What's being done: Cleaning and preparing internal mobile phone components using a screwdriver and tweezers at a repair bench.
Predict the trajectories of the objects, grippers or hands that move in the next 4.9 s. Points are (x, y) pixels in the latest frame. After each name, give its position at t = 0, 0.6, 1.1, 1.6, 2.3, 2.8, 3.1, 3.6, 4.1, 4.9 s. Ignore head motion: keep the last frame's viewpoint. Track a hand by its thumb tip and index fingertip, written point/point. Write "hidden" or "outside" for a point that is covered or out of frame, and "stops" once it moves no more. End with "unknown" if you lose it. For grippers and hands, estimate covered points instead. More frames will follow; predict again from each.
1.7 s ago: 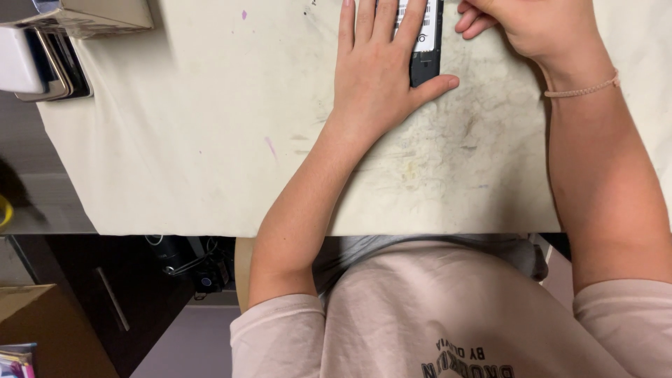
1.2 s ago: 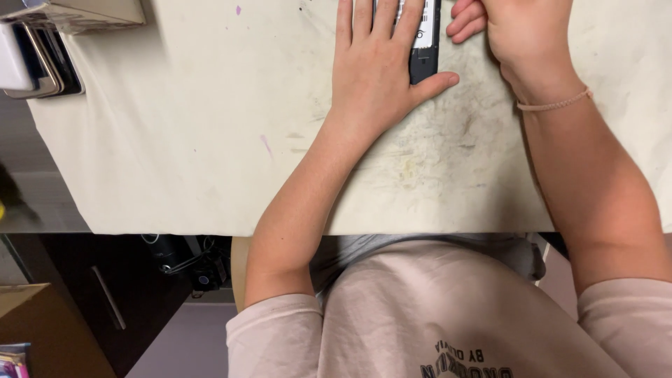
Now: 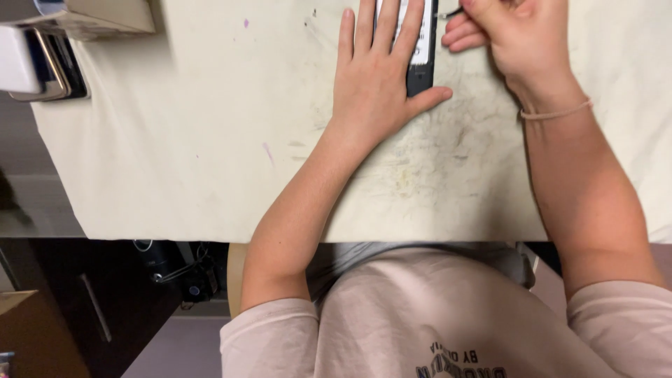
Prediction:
black phone with white label: (408, 31) (408, 31) (408, 31) (408, 31) (413, 51) (403, 45) (409, 40) (423, 54) (419, 50) (441, 88)
black curved tweezers: (458, 12) (508, 3) outside outside outside (542, 8) (496, 49) (496, 60) (496, 47) (526, 54)
left hand: (451, 94)/outside (450, 94)/outside (452, 88)/outside (454, 84)/outside (429, 92)/(410, 1) (406, 65)/outside (423, 66)/outside (412, 38)/(418, 15) (409, 41)/(409, 34) (428, 67)/(397, 54)
right hand: outside/(459, 11) outside/(462, 18) outside/(469, 10) outside outside outside (468, 23)/outside (460, 28)/outside (462, 22)/outside (504, 41)/outside

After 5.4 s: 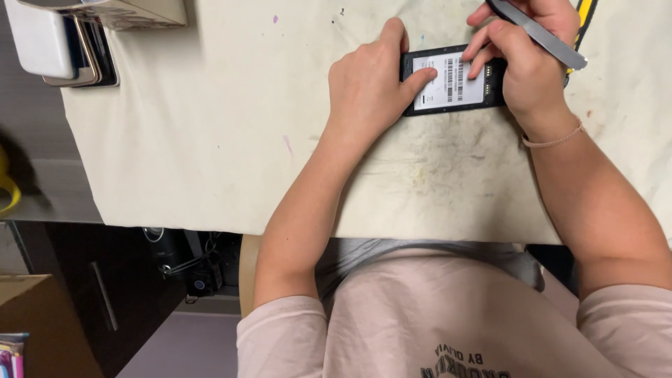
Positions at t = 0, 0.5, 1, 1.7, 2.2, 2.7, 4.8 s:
black phone with white label: (462, 79) (460, 78) (458, 79) (463, 76) (460, 112) (442, 70) (427, 16)
black curved tweezers: (533, 31) (521, 55) (516, 58) (604, 49) (626, 89) hidden (644, 67)
black and yellow precision screwdriver: (581, 23) (581, 23) (581, 23) (581, 23) (581, 23) (565, 46) hidden
left hand: (433, 72)/(397, 55) (432, 73)/(395, 56) (432, 72)/(395, 53) (413, 54)/(404, 59) (408, 175)/(441, 37) (425, 138)/(429, 17) (435, 88)/outside
right hand: (495, 25)/(486, 7) (488, 32)/(480, 24) (483, 37)/(471, 30) (584, 11)/outside (660, 34)/(615, 16) outside/(612, 45) unknown

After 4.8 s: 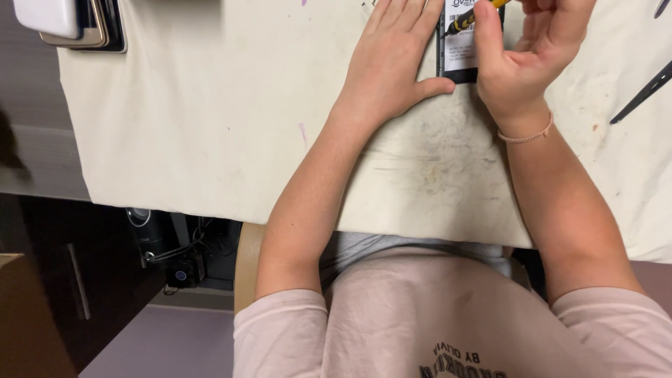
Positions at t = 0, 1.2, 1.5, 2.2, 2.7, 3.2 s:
left hand: (455, 92)/outside (447, 79)/outside (447, 79)/outside (440, 66)/(445, 9) (439, 68)/(446, 8) (443, 55)/(450, 26)

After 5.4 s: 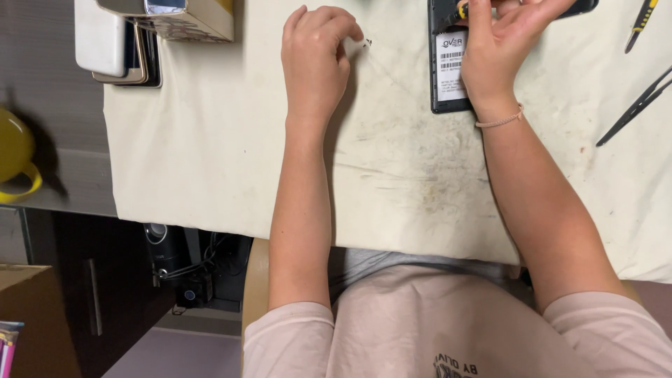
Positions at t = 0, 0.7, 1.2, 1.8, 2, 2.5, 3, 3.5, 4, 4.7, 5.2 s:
black and yellow precision screwdriver: (464, 11) outside (499, 0) (476, 11) (471, 11) (474, 26) (471, 23) (476, 16) (476, 23) (474, 32) (473, 25)
left hand: (328, 51)/(356, 39) (451, 120)/(432, 23) (451, 117)/(422, 28) (452, 117)/(422, 30) (452, 117)/(423, 30) (451, 118)/(422, 30) (442, 66)/(455, 22) (439, 53)/(451, 29) (434, 64)/(434, 42) (436, 66)/(434, 46) (440, 66)/(434, 48)
right hand: outside outside outside (452, 19)/outside (462, 23)/outside (467, 36)/outside (454, 30)/(498, 4) (460, 31)/outside (455, 31)/outside (447, 37)/(503, 12) (460, 36)/(499, 12)

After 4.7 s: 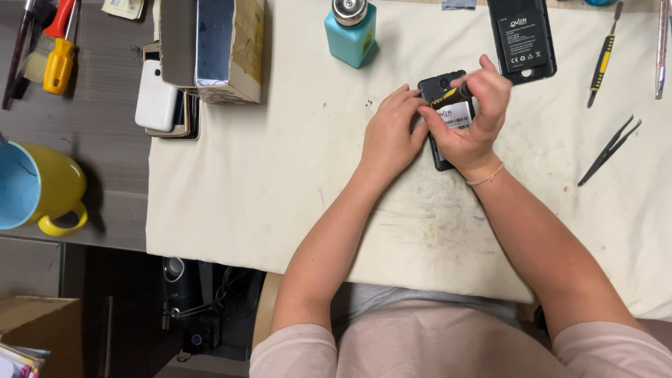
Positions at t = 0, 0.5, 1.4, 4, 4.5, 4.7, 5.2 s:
left hand: (429, 121)/(425, 106) (431, 121)/(425, 107) (431, 132)/(428, 105) (442, 133)/(423, 96) stops
right hand: (433, 100)/(471, 82) (443, 98)/(469, 82) (447, 95)/(485, 71) unknown

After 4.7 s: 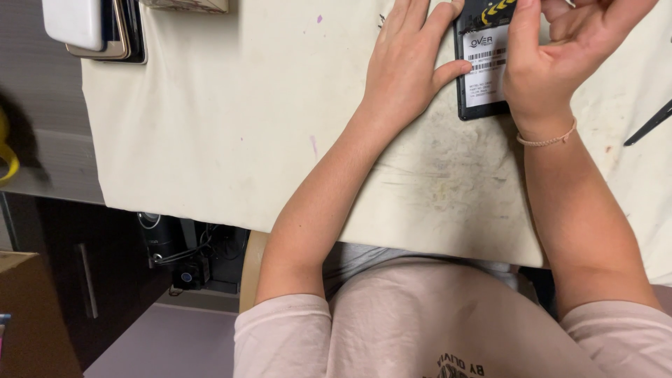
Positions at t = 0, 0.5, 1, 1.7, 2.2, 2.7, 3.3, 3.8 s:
black and yellow precision screwdriver: hidden (506, 6) (513, 2) outside outside (503, 0) (506, 9) (503, 15)
left hand: (474, 67)/(458, 10) (471, 68)/(456, 8) (470, 68)/(456, 6) (458, 46)/outside (425, 47)/outside (432, 46)/outside (445, 47)/outside (450, 47)/(531, 7)

